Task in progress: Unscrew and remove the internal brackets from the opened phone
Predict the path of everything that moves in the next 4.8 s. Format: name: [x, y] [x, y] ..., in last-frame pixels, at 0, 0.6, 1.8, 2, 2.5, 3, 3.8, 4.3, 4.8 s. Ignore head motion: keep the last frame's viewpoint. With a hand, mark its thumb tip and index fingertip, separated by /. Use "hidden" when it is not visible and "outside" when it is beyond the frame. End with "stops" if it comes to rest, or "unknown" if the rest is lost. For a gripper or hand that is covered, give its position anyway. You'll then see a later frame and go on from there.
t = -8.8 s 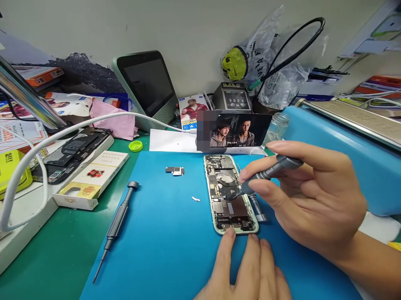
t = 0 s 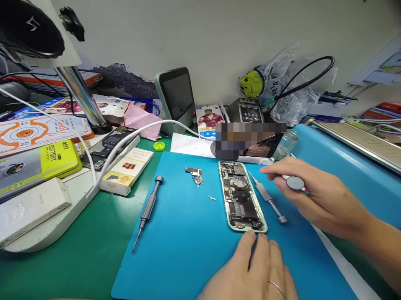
gray precision screwdriver with cross-marked cap: [289, 180] hidden [337, 223] [342, 231] [336, 230] [325, 215] [269, 188] [263, 177] [263, 177]
left hand: [296, 287]/[283, 266] [299, 290]/[282, 269] [264, 291]/[274, 270] [263, 290]/[273, 269] [283, 292]/[276, 269] [273, 288]/[275, 269] outside/[285, 276] [303, 294]/[287, 270] outside/[290, 274]

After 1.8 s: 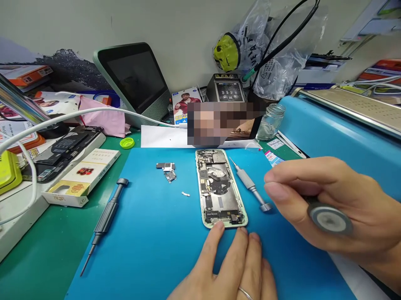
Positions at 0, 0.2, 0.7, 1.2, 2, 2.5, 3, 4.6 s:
gray precision screwdriver with cross-marked cap: [316, 212] [322, 223] [316, 221] [303, 202] [251, 172] [243, 160] stops
left hand: [248, 283]/[257, 261] [246, 282]/[256, 259] [268, 283]/[260, 259] [256, 281]/[258, 260] [269, 295]/[269, 265] [280, 295]/[268, 262] outside/[272, 266] unknown
right hand: [263, 179]/[261, 188] [259, 183]/[260, 190] [255, 189]/[255, 198] [256, 194]/[260, 197] [258, 168]/[247, 181] [247, 190]/[231, 189] [248, 174]/[239, 173] [134, 206]/[120, 217]

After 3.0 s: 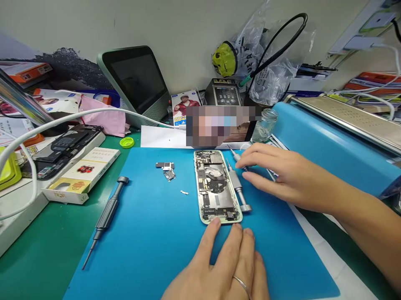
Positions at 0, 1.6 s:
right hand: [244, 173]/[235, 172] [136, 202]/[122, 212]

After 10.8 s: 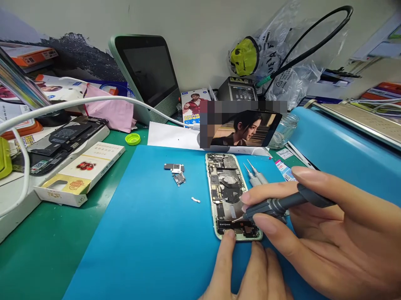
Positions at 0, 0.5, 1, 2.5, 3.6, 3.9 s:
dark gray precision screwdriver: [279, 205] [271, 209] [275, 205] [361, 239] [267, 211] [268, 214]
right hand: [253, 210]/[277, 163] [248, 217]/[273, 168] [251, 212]/[289, 164] unknown

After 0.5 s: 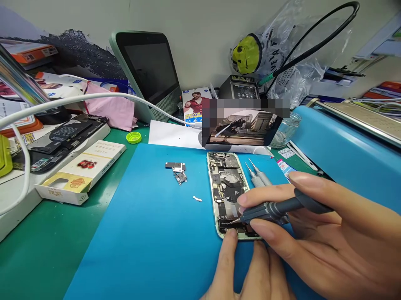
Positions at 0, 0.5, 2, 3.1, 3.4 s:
dark gray precision screwdriver: [276, 208] [280, 204] [371, 240] [272, 210] [274, 213]
right hand: [252, 216]/[280, 166] [255, 211]/[297, 162] unknown

